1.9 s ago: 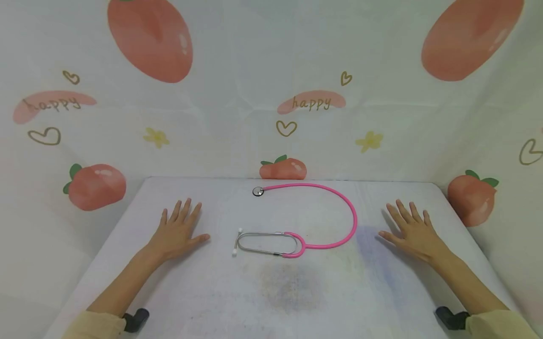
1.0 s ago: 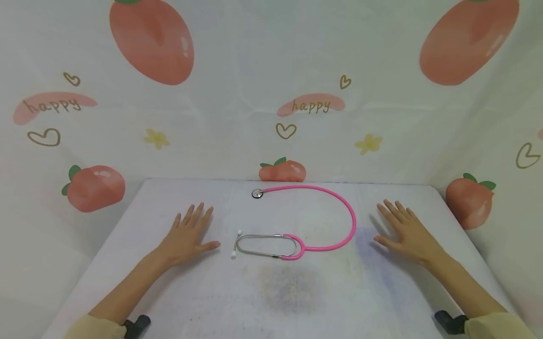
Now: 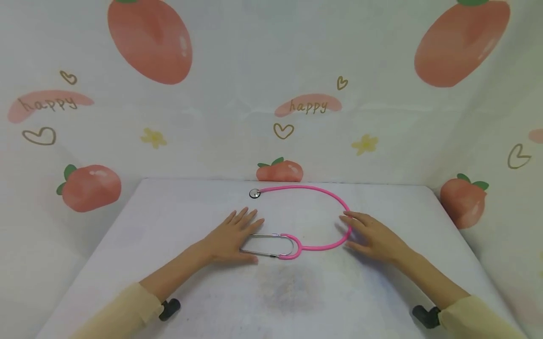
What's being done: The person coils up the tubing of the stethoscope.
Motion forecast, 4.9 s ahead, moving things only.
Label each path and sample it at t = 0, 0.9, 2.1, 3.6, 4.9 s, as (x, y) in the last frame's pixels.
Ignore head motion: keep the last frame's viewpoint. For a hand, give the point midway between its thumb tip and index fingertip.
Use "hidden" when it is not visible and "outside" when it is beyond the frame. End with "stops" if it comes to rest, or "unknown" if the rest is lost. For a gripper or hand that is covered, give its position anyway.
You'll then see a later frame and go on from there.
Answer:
pink stethoscope: (300, 245) (300, 245) (292, 216) (311, 227) (314, 235)
left hand: (258, 241) (265, 244) (254, 220) (277, 222) (290, 230)
right hand: (344, 233) (339, 243) (341, 216) (323, 190) (300, 206)

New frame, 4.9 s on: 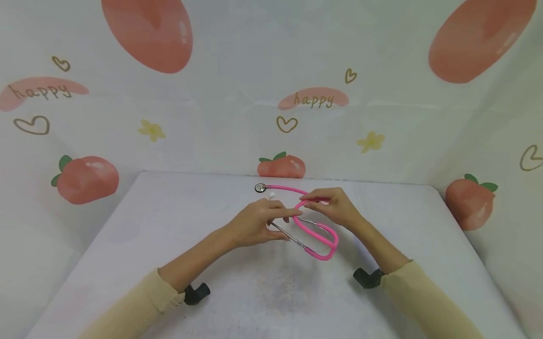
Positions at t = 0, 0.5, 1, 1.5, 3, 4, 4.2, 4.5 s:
pink stethoscope: (316, 234) (294, 218) (281, 192) (282, 185) (283, 197) (290, 210) stops
left hand: (291, 229) (271, 219) (257, 198) (255, 187) (260, 196) (273, 213) (275, 216) (277, 216)
right hand: (302, 204) (308, 200) (306, 196) (307, 196) (306, 216) (297, 197) (297, 192) (297, 187)

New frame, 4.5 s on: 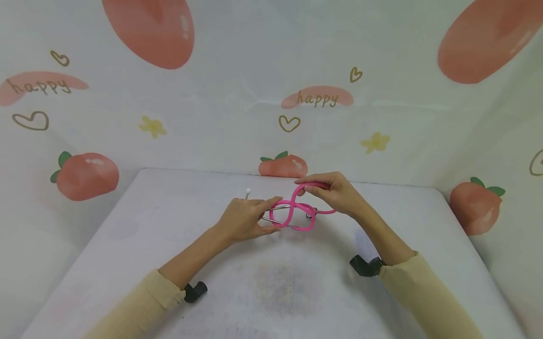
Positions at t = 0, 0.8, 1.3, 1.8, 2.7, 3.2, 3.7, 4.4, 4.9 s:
pink stethoscope: (293, 210) (295, 213) (294, 213) (289, 207) (290, 205) (292, 206) (283, 192) (269, 182) (280, 197)
left hand: (278, 217) (279, 217) (279, 220) (275, 214) (274, 214) (273, 213) (263, 200) (251, 188) (263, 201)
right hand: (298, 188) (291, 180) (288, 181) (300, 183) (294, 202) (296, 207) (297, 210) (297, 219) (295, 223)

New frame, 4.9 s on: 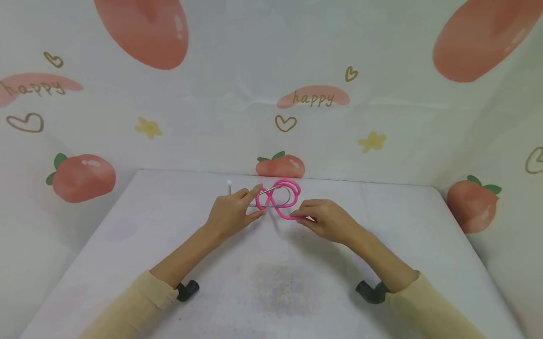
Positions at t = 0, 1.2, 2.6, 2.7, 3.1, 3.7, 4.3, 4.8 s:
pink stethoscope: (277, 197) (290, 215) (286, 204) (284, 201) (278, 189) (272, 185) (272, 187) (276, 192)
left hand: (260, 202) (274, 220) (273, 218) (271, 215) (263, 201) (259, 195) (260, 195) (262, 199)
right hand: (292, 223) (284, 200) (288, 195) (289, 196) (291, 203) (287, 214) (281, 224) (286, 206)

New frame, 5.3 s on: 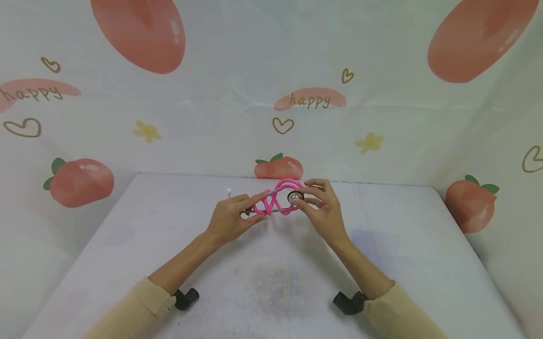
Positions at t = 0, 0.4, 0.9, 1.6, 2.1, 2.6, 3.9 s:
pink stethoscope: (277, 199) (280, 206) (282, 208) (281, 211) (283, 212) (285, 218) (301, 222)
left hand: (265, 209) (265, 215) (268, 217) (268, 218) (269, 218) (269, 221) (273, 218)
right hand: (292, 198) (293, 198) (290, 201) (290, 199) (290, 204) (296, 214) (316, 220)

